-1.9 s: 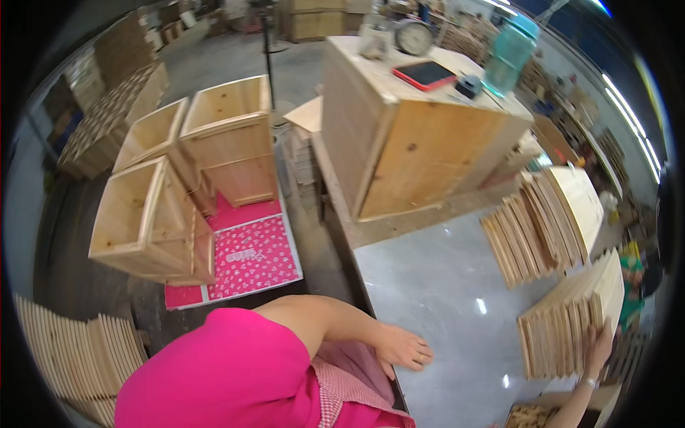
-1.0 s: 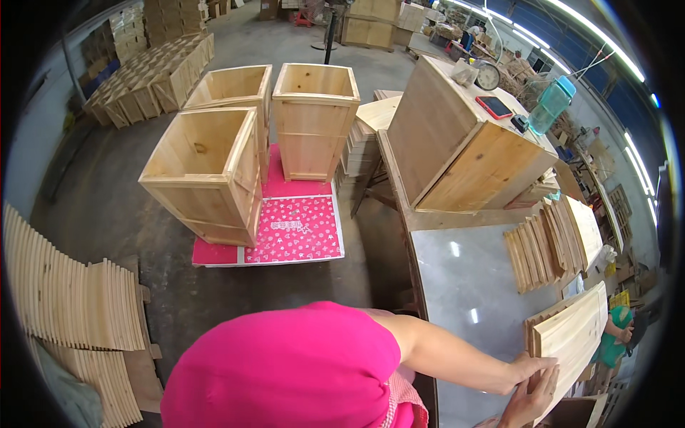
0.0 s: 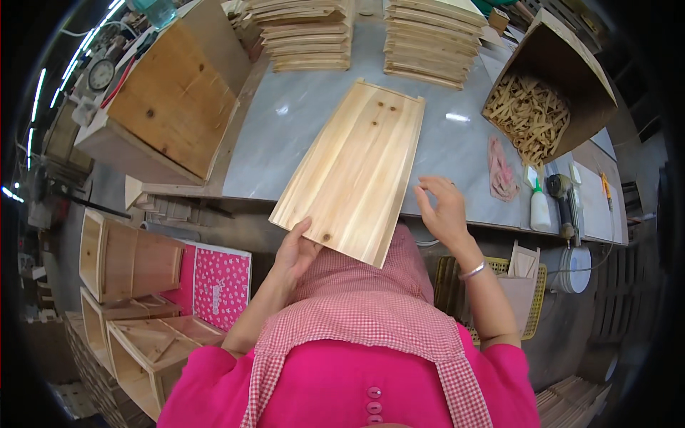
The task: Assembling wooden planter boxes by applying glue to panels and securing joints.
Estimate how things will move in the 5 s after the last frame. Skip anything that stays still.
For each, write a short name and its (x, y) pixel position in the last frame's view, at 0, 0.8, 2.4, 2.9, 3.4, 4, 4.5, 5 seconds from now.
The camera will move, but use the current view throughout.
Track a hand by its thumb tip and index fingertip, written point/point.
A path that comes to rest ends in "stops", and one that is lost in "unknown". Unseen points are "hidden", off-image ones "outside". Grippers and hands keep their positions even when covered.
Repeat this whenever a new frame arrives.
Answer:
pair of plain wooden panels: (353, 171) (332, 168) (351, 153) (305, 168) (362, 169) (355, 169) (368, 158) (367, 155)
left hand: (309, 220)/(313, 212) (299, 251)/(298, 238) (327, 216)/(324, 194) (246, 218)/(249, 208) (303, 214)/(306, 211) (300, 236)/(293, 222) (317, 209)/(314, 203) (312, 207)/(308, 200)
right hand: (420, 190)/(423, 187) (356, 87)/(367, 79) (492, 166)/(503, 153) (400, 193)/(382, 172) (458, 130)/(464, 116) (388, 104)/(395, 99) (401, 104)/(406, 100) (395, 101)/(401, 96)

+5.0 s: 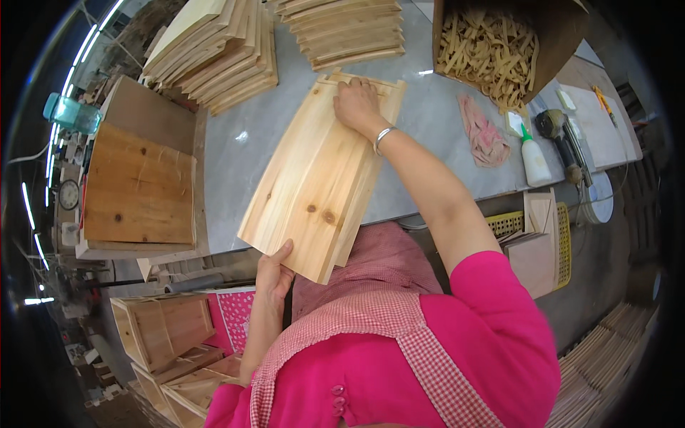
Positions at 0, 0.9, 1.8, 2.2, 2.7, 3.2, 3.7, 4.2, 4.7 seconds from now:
pair of plain wooden panels: (319, 177) (299, 181) (303, 184) (304, 194) (351, 197) (351, 197) (351, 197) (355, 189) (351, 188)
cross-braced wooden panel with small knots: hidden (182, 19) (189, 39) (190, 71) (286, 207) (290, 216) (198, 209) (278, 213) (280, 217)
cross-braced wooden panel with a large dark knot: hidden hidden (207, 69) (225, 97) (240, 138) (258, 181) (277, 223) hidden hidden
left hand: (289, 242)/(287, 233) (234, 22)/(214, 17) (156, 87)/(179, 93) (165, 124)/(175, 114) (244, 274)/(251, 254) (256, 273)/(255, 260) (191, 298)/(172, 288) (252, 290)/(260, 275) (266, 285)/(267, 270)
right hand: (338, 99)/(344, 90) (345, 106)/(347, 90) (350, 104)/(351, 90) (352, 103)/(353, 92) (385, 72)/(386, 64) (318, 122)/(324, 105) (267, 69)/(270, 59) (380, 100)/(376, 91) (356, 90)/(367, 97)

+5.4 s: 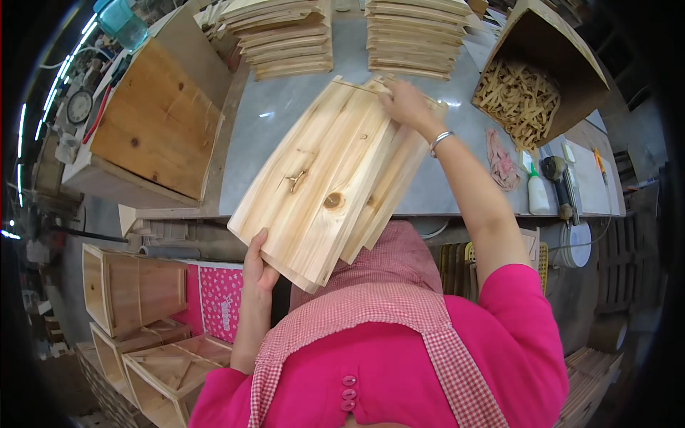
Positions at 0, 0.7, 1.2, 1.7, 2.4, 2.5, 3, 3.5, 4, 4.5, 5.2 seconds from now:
cross-braced wooden panel with small knots: (348, 209) (338, 205) (344, 198) (340, 196) (341, 209) (343, 208) (346, 205) (348, 192) (364, 189) stops
cross-braced wooden panel with a large dark knot: (316, 177) (294, 199) (305, 188) (300, 177) (305, 179) (306, 179) (307, 182) (309, 173) (322, 175) stops
white glue bottle with green nozzle: (537, 193) (537, 193) (537, 193) (537, 193) (537, 193) (537, 193) (537, 193) (537, 193) (537, 189) (521, 129) (422, 81)
left hand: (265, 231)/(271, 221) (241, 254)/(245, 247) (252, 242)/(255, 234) (248, 222)/(252, 216) (252, 222)/(254, 216) (252, 223)/(254, 218) (252, 228)/(247, 223) (347, 125)/(347, 108) (352, 126)/(353, 109) unknown
right hand: (382, 90)/(387, 88) (364, 113)/(374, 109) (372, 105)/(380, 100) (358, 111)/(362, 107) (363, 106)/(368, 102) (363, 106)/(369, 102) (365, 111)/(368, 106) (364, 109)/(364, 109) (541, 185)/(558, 189) (520, 137)/(532, 136) (419, 81)/(433, 73)

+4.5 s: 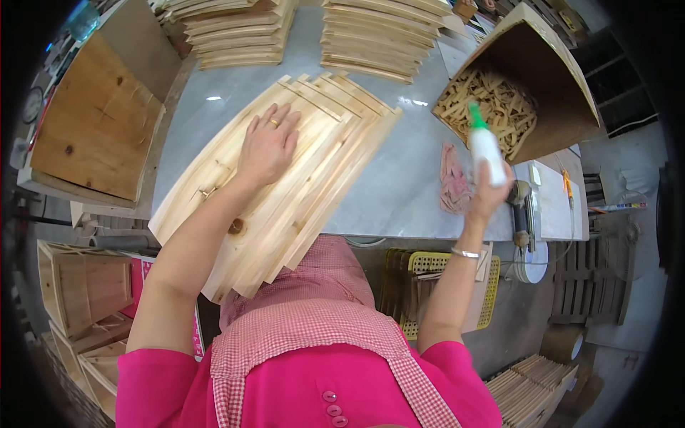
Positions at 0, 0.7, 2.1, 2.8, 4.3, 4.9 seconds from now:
white glue bottle with green nozzle: (486, 152) (380, 84) (413, 115) (351, 86) (403, 153) (382, 165)
right hand: (483, 161)/(497, 160) (376, 84)/(395, 76) (415, 113)/(429, 103) (351, 84)/(369, 72) (411, 150)/(419, 148) (392, 163)/(404, 161)

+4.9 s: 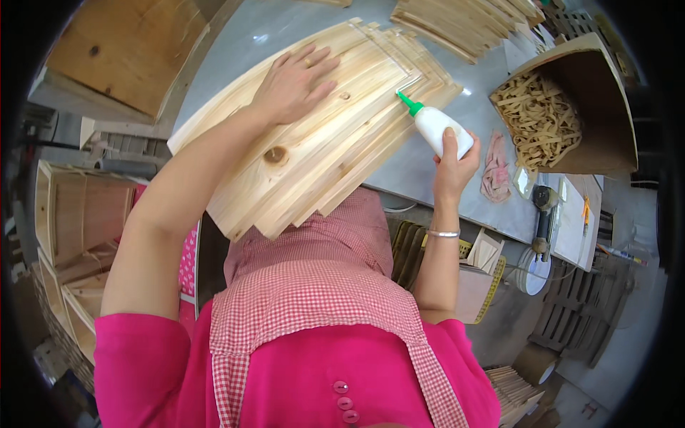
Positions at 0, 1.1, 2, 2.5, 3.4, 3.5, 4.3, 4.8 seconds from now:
white glue bottle with green nozzle: (439, 128) (286, 249) (462, 117) (416, 174) (340, 243) (394, 211) (470, 119) (415, 184)
left hand: (330, 84)/(333, 59) (336, 81)/(334, 65) (325, 86)/(329, 61) (332, 83)/(330, 62) (304, 79)/(312, 60) (226, 61)/(224, 45) (220, 196)/(244, 186) (217, 192)/(247, 178)
right hand: (449, 129)/(457, 131) (289, 255)/(300, 225) (468, 117)/(474, 123) (423, 176)/(436, 172) (345, 247)/(362, 224) (406, 218)/(417, 204) (475, 118)/(485, 127) (420, 186)/(437, 180)

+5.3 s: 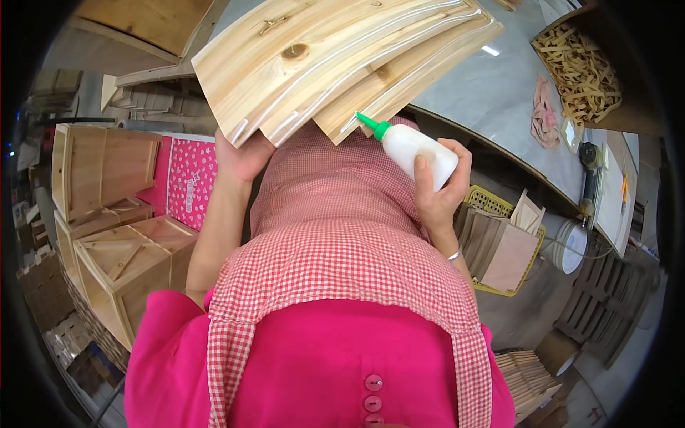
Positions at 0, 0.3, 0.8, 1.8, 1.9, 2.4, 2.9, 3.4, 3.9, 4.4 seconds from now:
pair of plain wooden panels: (401, 77) (401, 77) (399, 76) (404, 53) (409, 54) (401, 59) (412, 60) (420, 65) (412, 64) (412, 64)
cross-braced wooden panel with small knots: (348, 66) (347, 69) (345, 68) (346, 47) (350, 46) (337, 51) (345, 50) (358, 58) (356, 70) (352, 39)
cross-braced wooden panel with a large dark knot: (300, 45) (298, 49) (303, 42) (308, 27) (309, 27) (292, 36) (302, 35) (310, 32) (318, 31) (253, 10)
white glue bottle with green nozzle: (415, 153) (391, 176) (431, 157) (533, 62) (528, 71) (444, 157) (446, 163) (569, 169) stops
left hand: (233, 103)/(262, 89) (235, 104)/(263, 90) (296, 98)/(335, 91) (281, 104)/(319, 97) (284, 99)/(324, 92) (294, 86)/(339, 81) (302, 90)/(335, 85) (297, 107)/(324, 104) (203, 95)/(236, 83) (184, 89)/(221, 53)
right hand: (417, 159)/(441, 143) (394, 181)/(415, 160) (441, 165)/(453, 149) (541, 59)/(548, 70) (536, 68)/(542, 76) (454, 158)/(472, 139) (455, 165)/(469, 150) (568, 169)/(577, 186) (552, 148)/(560, 147) (348, 73)/(354, 37)

